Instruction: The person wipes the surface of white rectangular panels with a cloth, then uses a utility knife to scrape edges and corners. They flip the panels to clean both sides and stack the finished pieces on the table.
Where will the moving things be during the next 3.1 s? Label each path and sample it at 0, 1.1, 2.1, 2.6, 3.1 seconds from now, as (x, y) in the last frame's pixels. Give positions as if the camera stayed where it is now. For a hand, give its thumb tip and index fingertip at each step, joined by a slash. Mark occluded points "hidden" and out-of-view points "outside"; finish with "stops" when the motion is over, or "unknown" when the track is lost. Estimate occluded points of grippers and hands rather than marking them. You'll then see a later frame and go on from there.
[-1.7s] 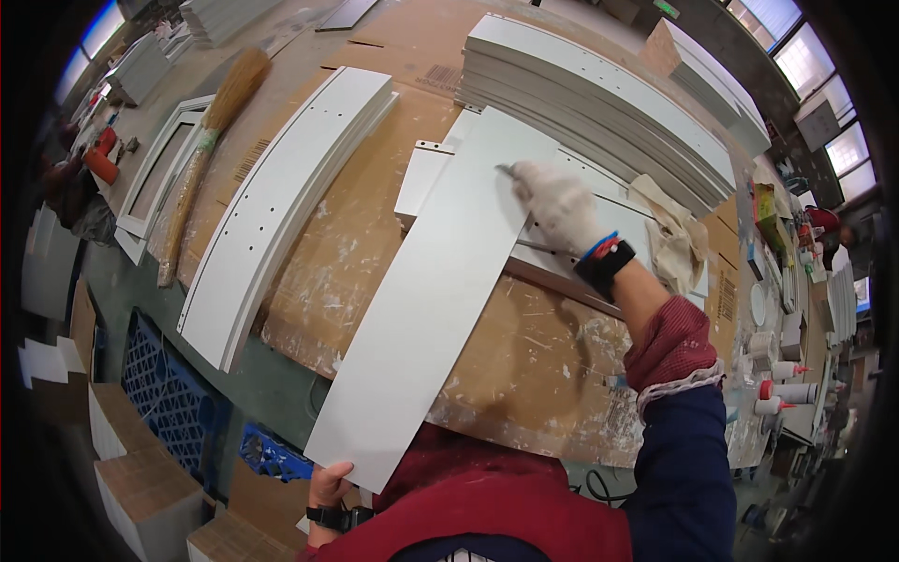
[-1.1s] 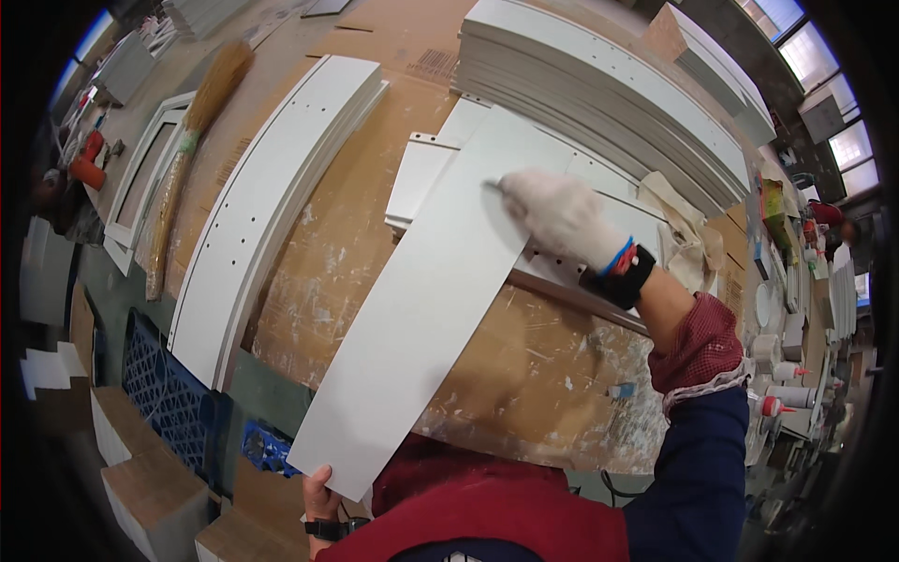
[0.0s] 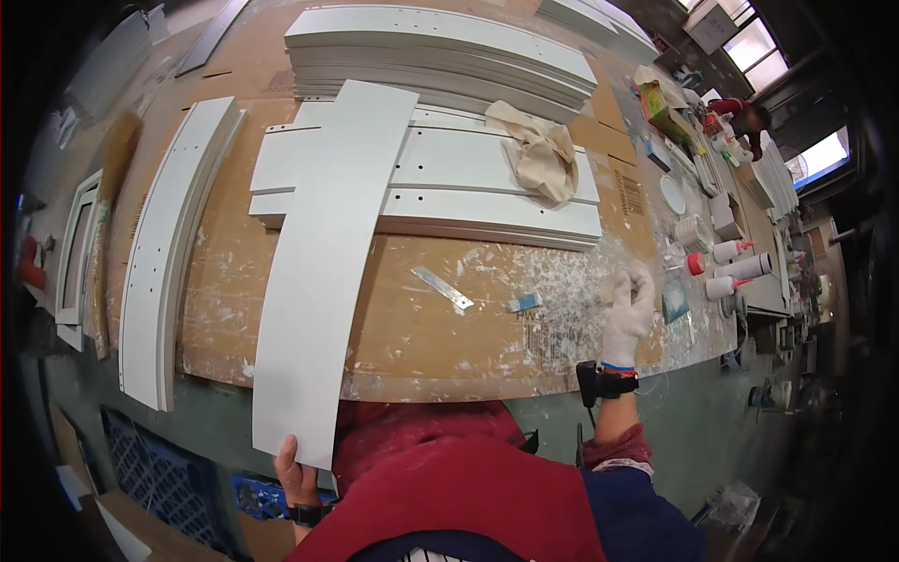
white drilled rectangular panel: (322, 260) (337, 278) (358, 270) (350, 264) (356, 276)
beige cloth: (538, 152) (326, 170) (406, 72) (428, 51) (362, 74)
left hand: (289, 436)/(289, 412) (309, 434)/(299, 404) (315, 447)/(313, 418) stops
right hand: (614, 272)/(630, 260) (356, 240)/(327, 220) (401, 110)/(404, 104) (405, 90)/(410, 91) (361, 124)/(355, 126)

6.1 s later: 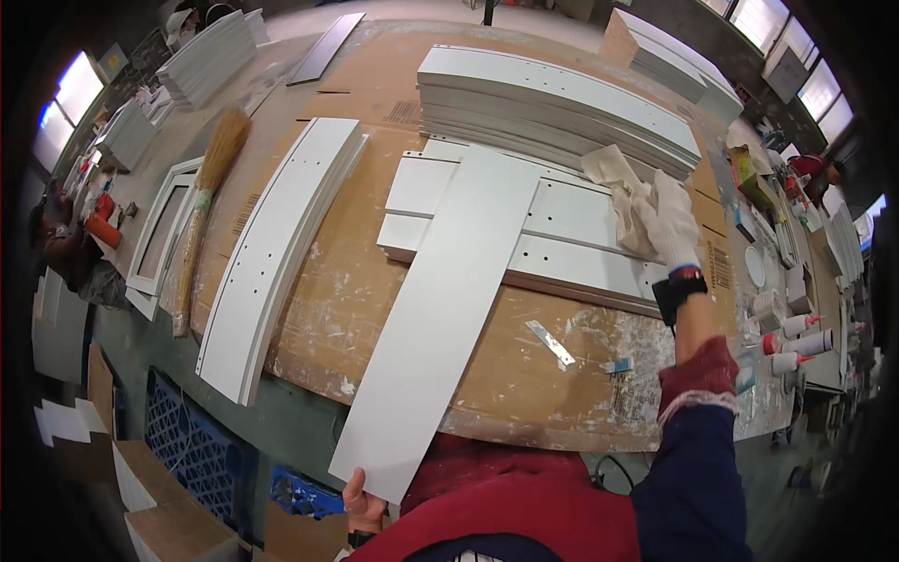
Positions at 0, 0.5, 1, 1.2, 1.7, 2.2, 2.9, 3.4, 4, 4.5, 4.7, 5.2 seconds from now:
white drilled rectangular panel: (437, 309) (426, 303) (433, 305) (436, 306) (443, 309) (447, 310) (452, 312) (446, 316) (445, 325) (414, 352) (457, 355) (465, 338)
small blue scraper: (618, 365) (618, 365) (611, 352) (608, 347) (554, 175) (544, 177) (551, 178) (521, 155) (478, 131) (517, 389) (494, 384) hidden
right hand: (643, 200)/(658, 178) (641, 378)/(646, 359) (608, 375)/(608, 357) (610, 358)/(608, 334) (563, 167)/(565, 153) (552, 169)/(553, 149) (561, 163)/(563, 144) (530, 147)/(530, 124) (486, 115)/(485, 97) (508, 371)/(486, 363) (486, 369)/(476, 362) (476, 343)/(464, 327)

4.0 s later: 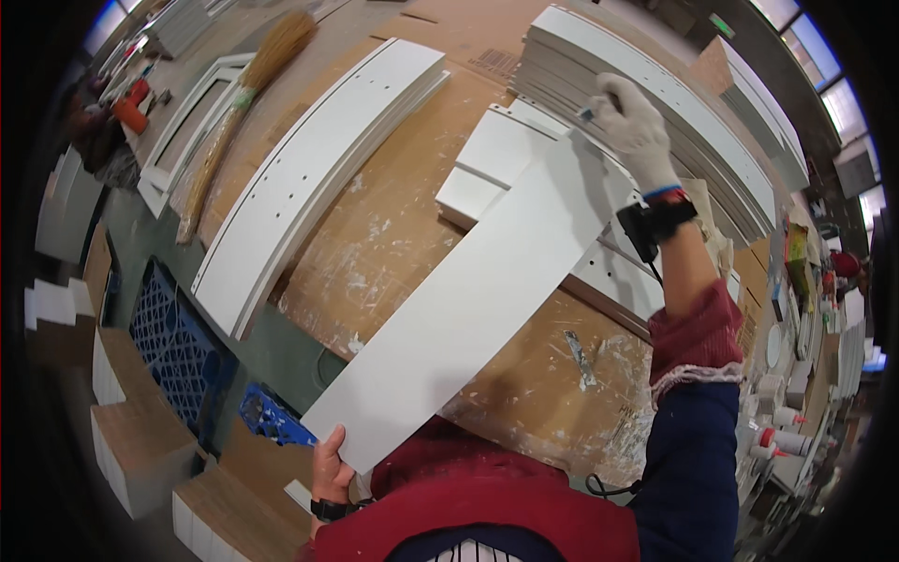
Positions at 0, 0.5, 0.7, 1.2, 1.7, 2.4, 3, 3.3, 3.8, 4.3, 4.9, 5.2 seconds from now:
white drilled rectangular panel: (475, 299) (448, 327) (496, 347) (503, 326) (476, 297) (469, 290) (469, 292) (467, 291) (468, 291) (470, 292) (468, 303) (469, 304)
small blue scraper: (586, 114) (543, 406) (514, 385) hidden hidden (687, 259) (648, 244) (653, 241) (657, 238) (660, 237) (644, 202) (616, 176)
left hand: (339, 427)/(340, 406) (329, 444)/(314, 419) (347, 469)/(343, 454) (365, 462)/(369, 457) (324, 434)/(309, 400) (322, 420)/(330, 408) (317, 426)/(325, 413) (315, 426)/(324, 412) (315, 426)/(323, 412) (318, 426)/(323, 411) (316, 422)/(333, 410) (320, 424)/(332, 410)
right hand: (599, 100)/(603, 81) (541, 388)/(517, 368) (512, 370)/(502, 356) (506, 334)/(498, 313) (475, 337)/(469, 316) (699, 248)/(695, 244) (664, 234)/(674, 218) (665, 229)/(674, 214) (667, 224)/(678, 209) (664, 228)/(673, 214) (658, 193)/(662, 176) (619, 159)/(625, 147)

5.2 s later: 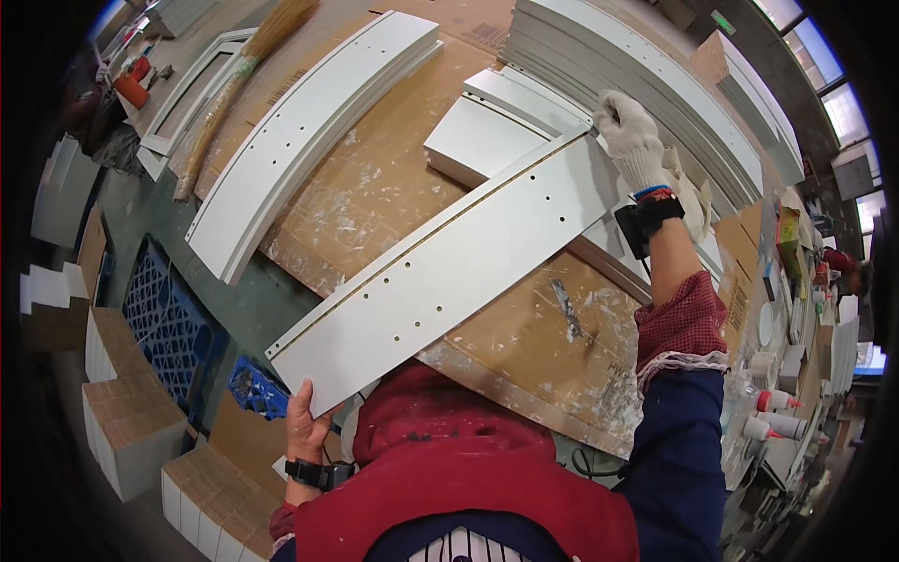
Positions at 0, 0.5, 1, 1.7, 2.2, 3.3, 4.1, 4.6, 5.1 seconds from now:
white drilled rectangular panel: (455, 261) (445, 272) (455, 275) (304, 119) (308, 116) (292, 113) stops
white drilled rectangular panel: (569, 112) (569, 112) (569, 112) (569, 112) (569, 112) (569, 112) (592, 149) (506, 252) (526, 256)
beige cloth: (688, 194) (688, 194) (688, 194) (688, 194) (688, 194) (688, 194) (717, 200) (668, 193) (419, 237)
small blue scraper: (596, 129) (593, 124) (659, 154) (651, 247) (649, 282) (639, 345) stops
left hand: (304, 380)/(317, 367) (304, 382)/(313, 367) (297, 391)/(310, 357) (202, 274)/(212, 247) (210, 246)/(217, 229) (428, 87)/(421, 93) (470, 78)/(457, 84) (332, 280)/(334, 252) (360, 316)/(364, 290)
right hand: (598, 115)/(604, 105) (604, 108)/(609, 94) (681, 147)/(678, 135) (676, 237)/(672, 222) (671, 272)/(669, 259) (700, 241)/(726, 233) (718, 233)/(719, 235) (675, 234)/(692, 220) (428, 318)/(431, 271)

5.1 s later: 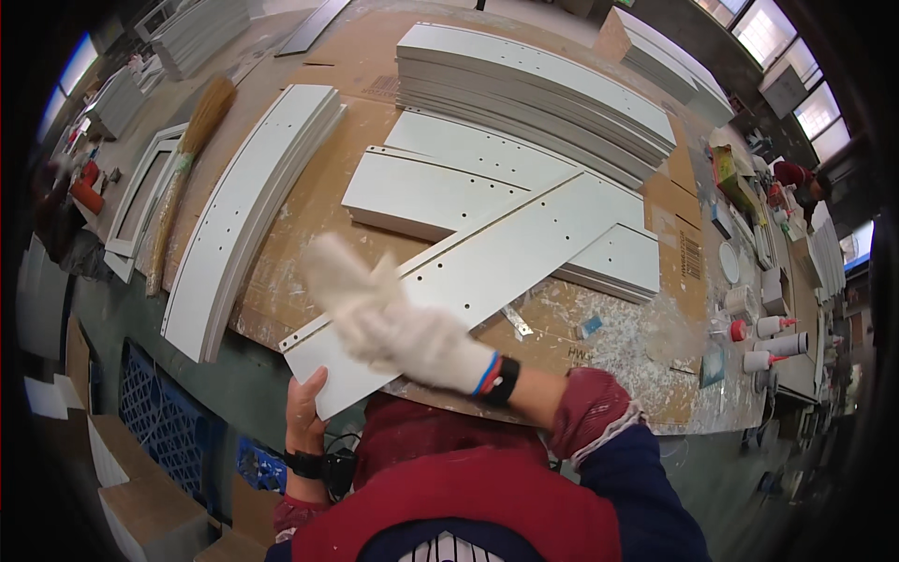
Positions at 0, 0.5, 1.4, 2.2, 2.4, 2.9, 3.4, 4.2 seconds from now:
white drilled rectangular panel: (457, 278) (446, 295) (440, 300) (438, 309) (423, 315) (443, 294) (443, 282) (437, 285)
beige cloth: (351, 288) (571, 158) (599, 193) (459, 225) (349, 302) (509, 345) stops
small blue scraper: (590, 325) (590, 325) (590, 325) (590, 325) (590, 325) (590, 325) (588, 327) (622, 200)
left hand: (324, 370)/(324, 348) (316, 383)/(314, 357) (334, 385)/(334, 363) (304, 374)/(358, 344) (302, 372)/(347, 344) (326, 370)/(344, 350) (328, 377)/(337, 359) (312, 405)/(322, 386)
right hand: (379, 356)/(369, 314) (562, 189)/(578, 175) (576, 211)/(598, 198) (425, 292)/(432, 254) (375, 369)/(370, 335) (506, 388)/(515, 347) (593, 310)/(615, 309) (628, 199)/(627, 186)

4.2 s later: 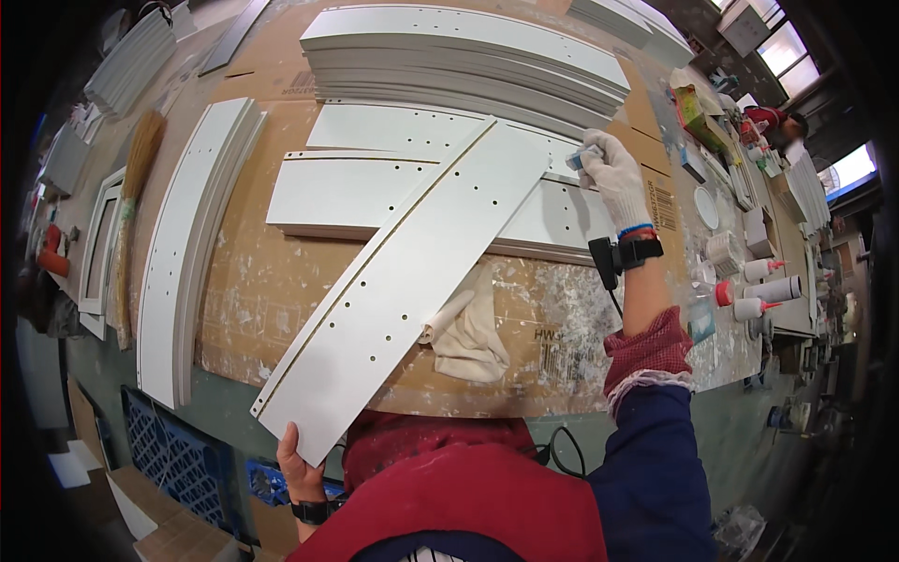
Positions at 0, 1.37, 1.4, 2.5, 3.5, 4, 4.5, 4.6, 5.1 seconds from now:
white drilled rectangular panel: (391, 278) (379, 303) (378, 300) (376, 302) (384, 314) (374, 326) (369, 325) (365, 307) (337, 288)
small blue scraper: (577, 159) (246, 397) (243, 401) (243, 378) (498, 103) (432, 394) (405, 377) (389, 385) (394, 370)
left hand: (287, 423)/(295, 401) (318, 413)/(315, 379) (317, 412)/(316, 380) (327, 421)/(322, 392) (300, 444)/(295, 418) (306, 486)/(269, 434) (291, 454)/(269, 438) (294, 452)/(280, 433) (267, 446)/(271, 421)
right hand: (585, 156)/(582, 141) (255, 391)/(225, 391) (252, 393)/(223, 396) (248, 365)/(217, 363) (499, 92)/(499, 80) (444, 384)/(418, 368) (412, 371)/(395, 349) (396, 379)/(377, 357) (401, 360)/(384, 340)

